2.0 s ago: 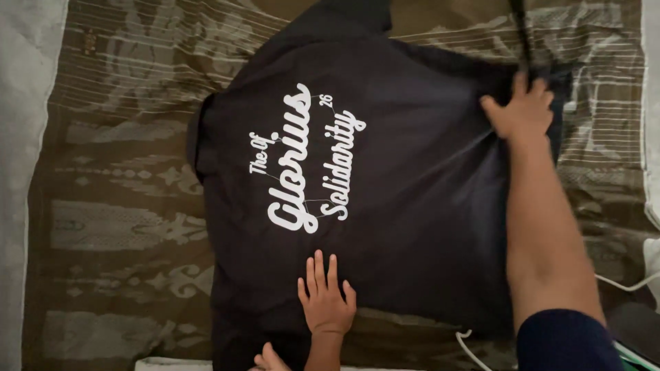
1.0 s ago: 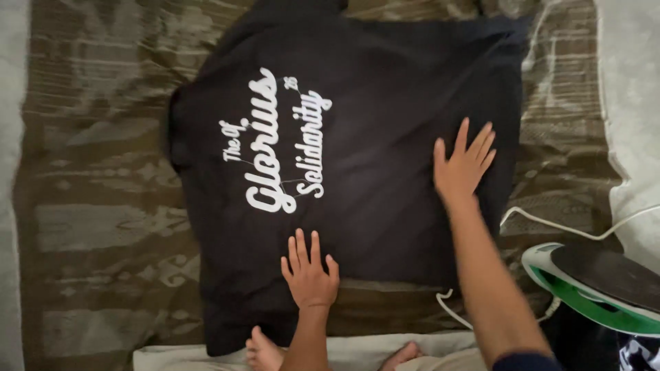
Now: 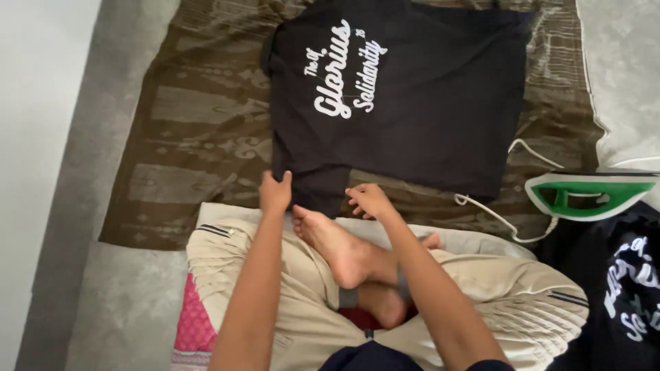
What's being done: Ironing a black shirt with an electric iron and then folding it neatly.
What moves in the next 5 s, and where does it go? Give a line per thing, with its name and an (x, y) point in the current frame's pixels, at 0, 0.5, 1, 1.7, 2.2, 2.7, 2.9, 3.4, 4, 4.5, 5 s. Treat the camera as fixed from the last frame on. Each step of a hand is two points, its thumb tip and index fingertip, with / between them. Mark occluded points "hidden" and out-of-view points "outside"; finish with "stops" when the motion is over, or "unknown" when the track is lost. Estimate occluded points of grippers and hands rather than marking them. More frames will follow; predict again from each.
black shirt with white lettering: (387, 95) (383, 92) (385, 92) (389, 94) (388, 93) (388, 94) (390, 92) (393, 84) (409, 64) (384, 83) (380, 90)
left hand: (288, 172)/(275, 174) (284, 163)/(277, 166) (290, 176)/(272, 175) (291, 180)/(277, 180) (291, 180)/(276, 178) (290, 177)/(276, 178) (281, 159)/(267, 164) (275, 75)/(264, 79) (290, 41)/(276, 41) (286, 96)/(275, 111) (297, 156)/(292, 162)
right hand: (347, 191)/(351, 193) (349, 182)/(346, 186) (500, 179)/(505, 183) (485, 179)/(504, 182) (512, 186)/(519, 188) (495, 183)/(508, 181) (498, 177)/(506, 178) (510, 140)/(499, 153) (525, 126)/(532, 120) (492, 164)/(504, 167) (356, 182)/(363, 174)

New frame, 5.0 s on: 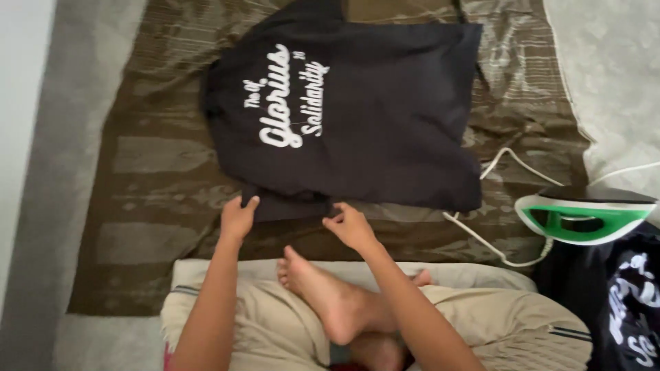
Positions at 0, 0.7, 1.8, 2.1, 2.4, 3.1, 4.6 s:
left hand: (257, 198)/(253, 203) (229, 233)/(221, 237) (219, 190)/(226, 195) (220, 193)/(224, 193) (283, 192)/(279, 179) (386, 212)/(384, 194) (390, 214)/(384, 197)
right hand: (323, 222)/(332, 208) (345, 234)/(341, 230) (253, 242)/(257, 219) (279, 250)/(281, 239) (375, 245)/(374, 239) (463, 184)/(473, 191) (446, 76)/(456, 60)

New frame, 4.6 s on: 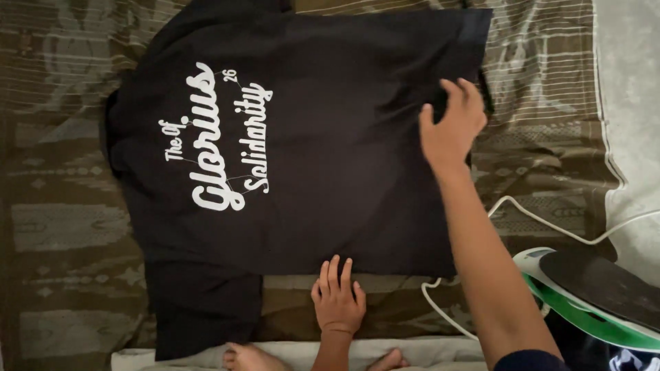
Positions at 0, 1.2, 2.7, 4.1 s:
black shirt with white lettering: (289, 153) (287, 139) (289, 148) (289, 178)
left hand: (357, 283)/(349, 260) (355, 292)/(348, 273) (350, 291)/(345, 267) (152, 293)/(164, 294)
right hand: (428, 105)/(443, 83) (435, 23)/(440, 6) (377, 94)/(400, 58) (252, 299)/(265, 307)

